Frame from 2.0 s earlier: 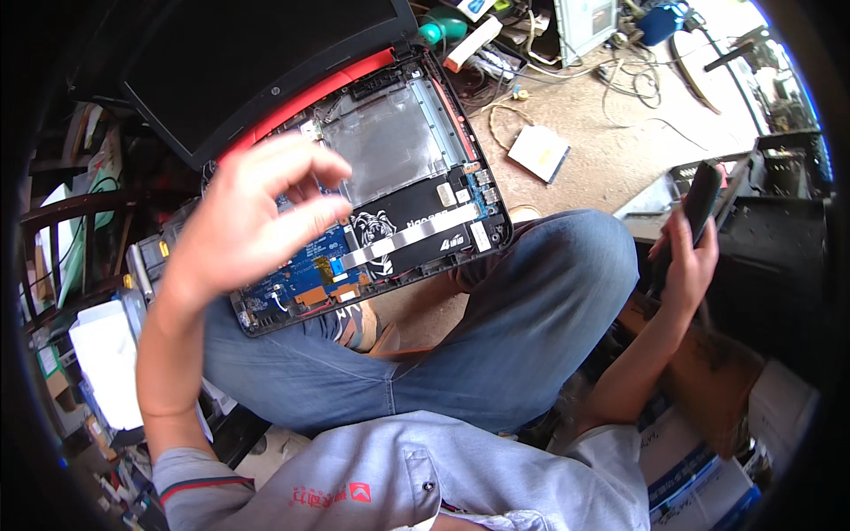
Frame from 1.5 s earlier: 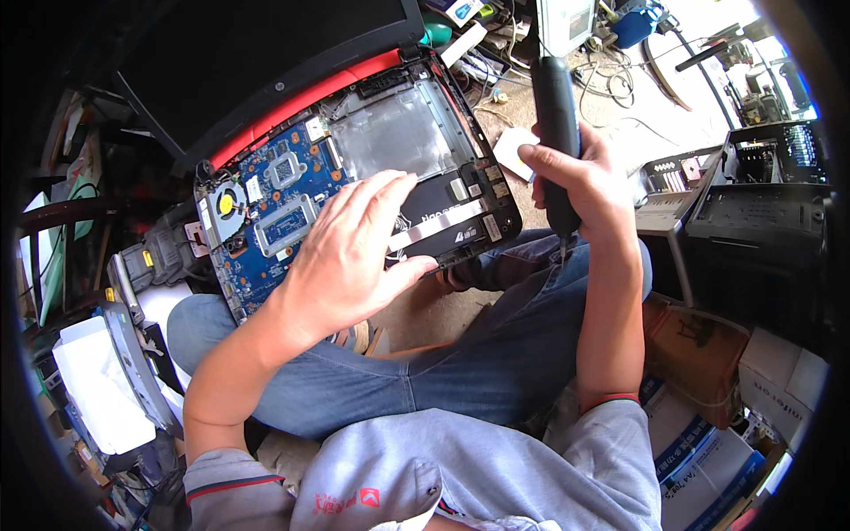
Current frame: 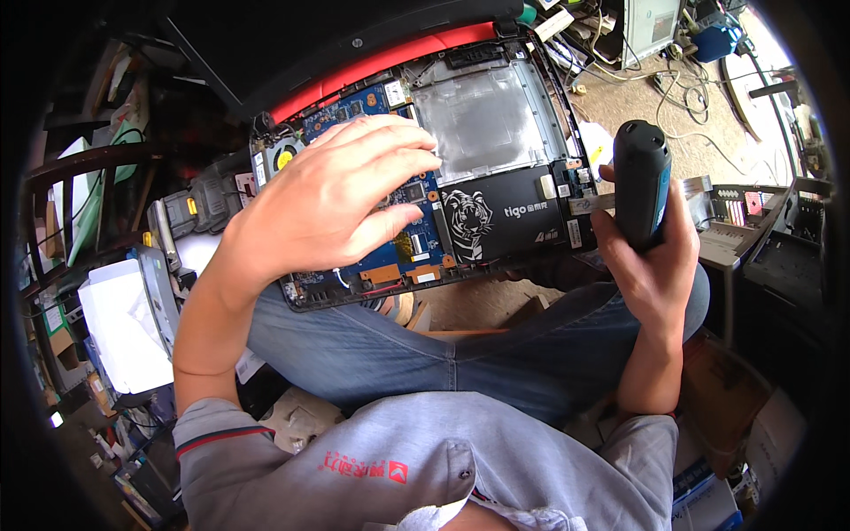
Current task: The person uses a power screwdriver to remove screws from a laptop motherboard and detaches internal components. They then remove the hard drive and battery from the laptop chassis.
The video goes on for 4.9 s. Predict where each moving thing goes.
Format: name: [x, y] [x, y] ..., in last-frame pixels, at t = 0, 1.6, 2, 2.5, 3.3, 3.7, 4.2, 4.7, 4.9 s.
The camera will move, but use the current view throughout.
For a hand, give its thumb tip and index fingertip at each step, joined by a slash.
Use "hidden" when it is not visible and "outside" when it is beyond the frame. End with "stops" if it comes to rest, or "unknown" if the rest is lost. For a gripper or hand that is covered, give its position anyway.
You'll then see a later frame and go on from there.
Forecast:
black and blue power screwdriver: [640, 186] [572, 169] [665, 402] [539, 81] [504, 107] [479, 105] [495, 104] stops
left hand: [398, 208]/[428, 158] [428, 255]/[450, 193] [409, 297]/[427, 235] [355, 300]/[350, 258] [265, 260]/[263, 217] [340, 294]/[320, 223] [342, 290]/[319, 217] [348, 294]/[320, 218] [350, 294]/[322, 219]
right hand: [602, 219]/[626, 183] [582, 212]/[591, 125] [620, 402]/[636, 249] [554, 116]/[533, 54] [538, 133]/[510, 62] [494, 143]/[496, 115] [453, 177]/[474, 163] [461, 179]/[467, 154] [462, 179]/[468, 159]

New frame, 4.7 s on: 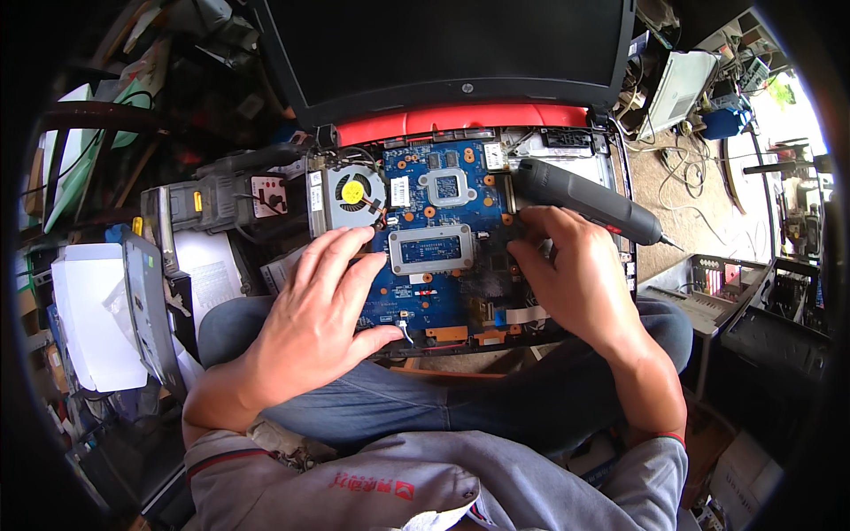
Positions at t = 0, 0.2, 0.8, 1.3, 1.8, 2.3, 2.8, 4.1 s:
right hand: [523, 246]/[530, 222] [523, 246]/[530, 227] [523, 247]/[532, 229] [524, 239]/[532, 231] [524, 239]/[529, 228] [522, 238]/[526, 230] [524, 248]/[537, 235] [541, 234]/[530, 208]

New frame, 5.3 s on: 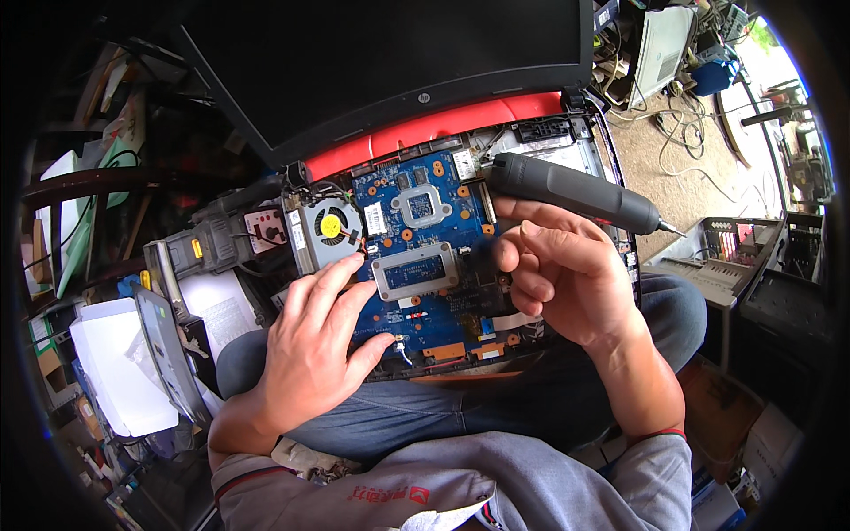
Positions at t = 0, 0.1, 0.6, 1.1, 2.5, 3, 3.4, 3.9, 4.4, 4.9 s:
black and blue power screwdriver: [576, 192] [576, 192] [576, 192] [578, 154] [627, 87] [540, 50] [542, 44] [538, 43] [527, 44] [508, 51]
metal screwdriver bit: [675, 231] [675, 231] [675, 231] hidden [565, 257] [483, 196] [486, 191] [489, 192] [488, 185] [477, 184]
left hand: [382, 343]/[368, 288] [382, 343]/[368, 287] [379, 350]/[367, 292] [393, 321]/[363, 265] [430, 166]/[438, 137] [487, 156]/[495, 143] [485, 159]/[493, 142] [486, 164]/[494, 150] [495, 164]/[500, 146] [481, 154]/[490, 139]
right hand: [533, 222]/[490, 204] [537, 222]/[492, 202] [519, 250]/[497, 215] [584, 188]/[575, 121] [610, 78]/[574, 26] [508, 46]/outside [501, 43]/[509, 21] [499, 33]/[504, 19] [507, 36]/[502, 15] [482, 49]/[489, 24]

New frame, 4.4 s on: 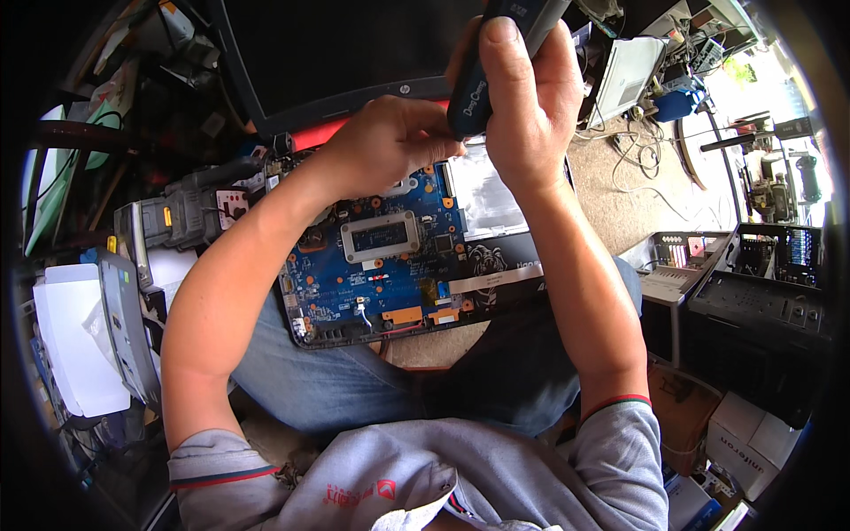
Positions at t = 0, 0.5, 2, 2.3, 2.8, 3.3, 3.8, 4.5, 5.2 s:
black and blue power screwdriver: [497, 48] [482, 52] [455, 52] [458, 54] [459, 53] [457, 55] [467, 51] [629, 63] [517, 182]
metal screwdriver bit: [456, 145] [448, 145] hidden hidden hidden hidden [436, 129] [526, 114] hidden
left hand: [459, 152]/[464, 139] [447, 145]/[456, 134] [436, 128]/[436, 121] [440, 131]/[439, 119] [439, 127]/[442, 117] [428, 130]/[431, 126] [430, 131]/[431, 127] [472, 160]/[469, 147] [419, 135]/[422, 124]
right hand: [482, 43]/[481, 27] [461, 51]/[470, 34] [429, 48]/[435, 18] [438, 48]/[438, 15] [437, 47]/[440, 18] [433, 50]/[437, 12] [451, 36]/[451, 6] [684, 34]/outside [520, 210]/[523, 158]

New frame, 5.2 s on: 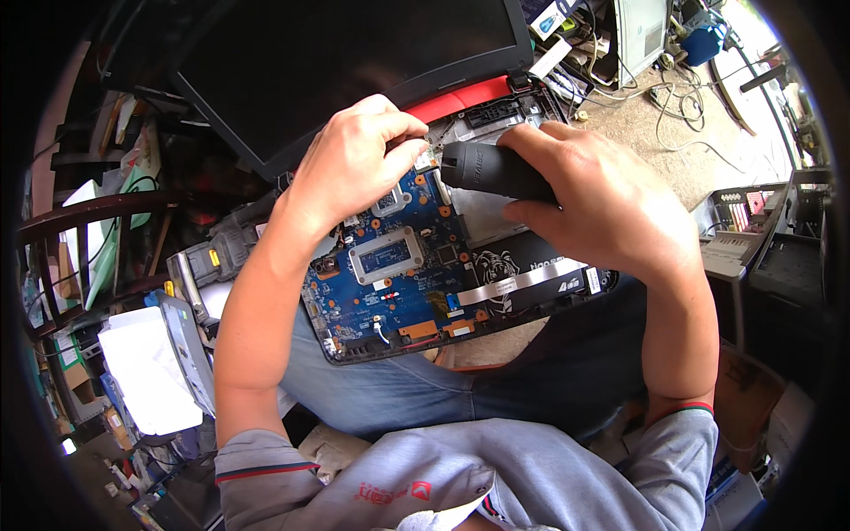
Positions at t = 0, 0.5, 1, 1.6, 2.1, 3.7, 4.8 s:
black and blue power screwdriver: [518, 174] [521, 142] [508, 141] [505, 162] [502, 162] [491, 132] [529, 149]
left hand: [415, 143]/[417, 130] [424, 144]/[410, 137] [430, 147]/[416, 149] [422, 163]/[416, 159] [411, 160]/[410, 152] [405, 162]/[410, 149] [416, 161]/[413, 148]
right hand: [530, 203]/[522, 144] [530, 172]/[538, 126] [528, 180]/[527, 116] [535, 211]/[530, 131] [533, 210]/[528, 135] [511, 157]/[516, 144] [532, 170]/[528, 113]

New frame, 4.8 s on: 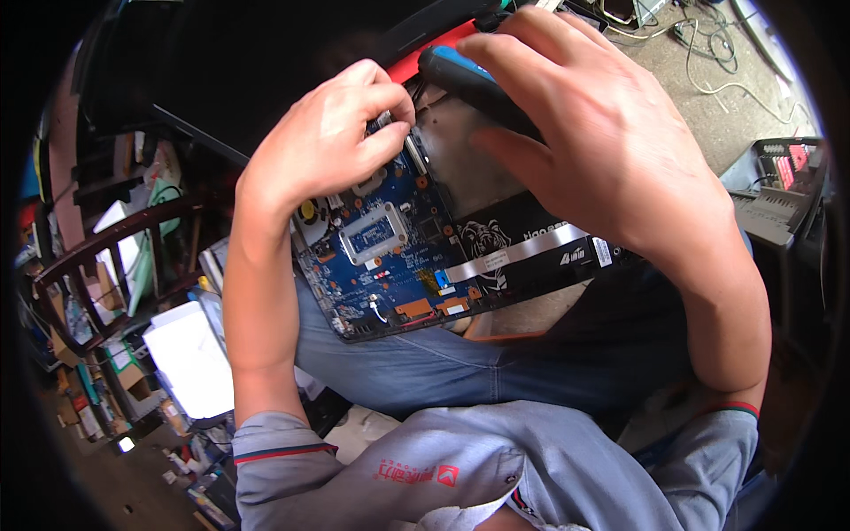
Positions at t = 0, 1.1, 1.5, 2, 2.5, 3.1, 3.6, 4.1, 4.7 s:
black and blue power screwdriver: [502, 98] [518, 107] [521, 106] [534, 61] [623, 32] outside outside [427, 6] [438, 62]
metal screwdriver bit: hidden hidden hidden hidden [670, 208] [495, 99] [499, 13] [401, 68] [276, 110]
left hand: [397, 130]/[395, 117] [427, 155]/[405, 120] [428, 158]/[407, 123] [429, 158]/[409, 127] [440, 168]/[414, 131] [503, 132]/[512, 133] [466, 144]/[459, 137] [411, 85]/[431, 91] [271, 128]/[285, 78]
right hand: [512, 121]/[491, 56] [621, 184]/[615, 147] [579, 133]/[586, 80] [539, 104]/[555, 66] [651, 19]/[596, 28] outside unknown

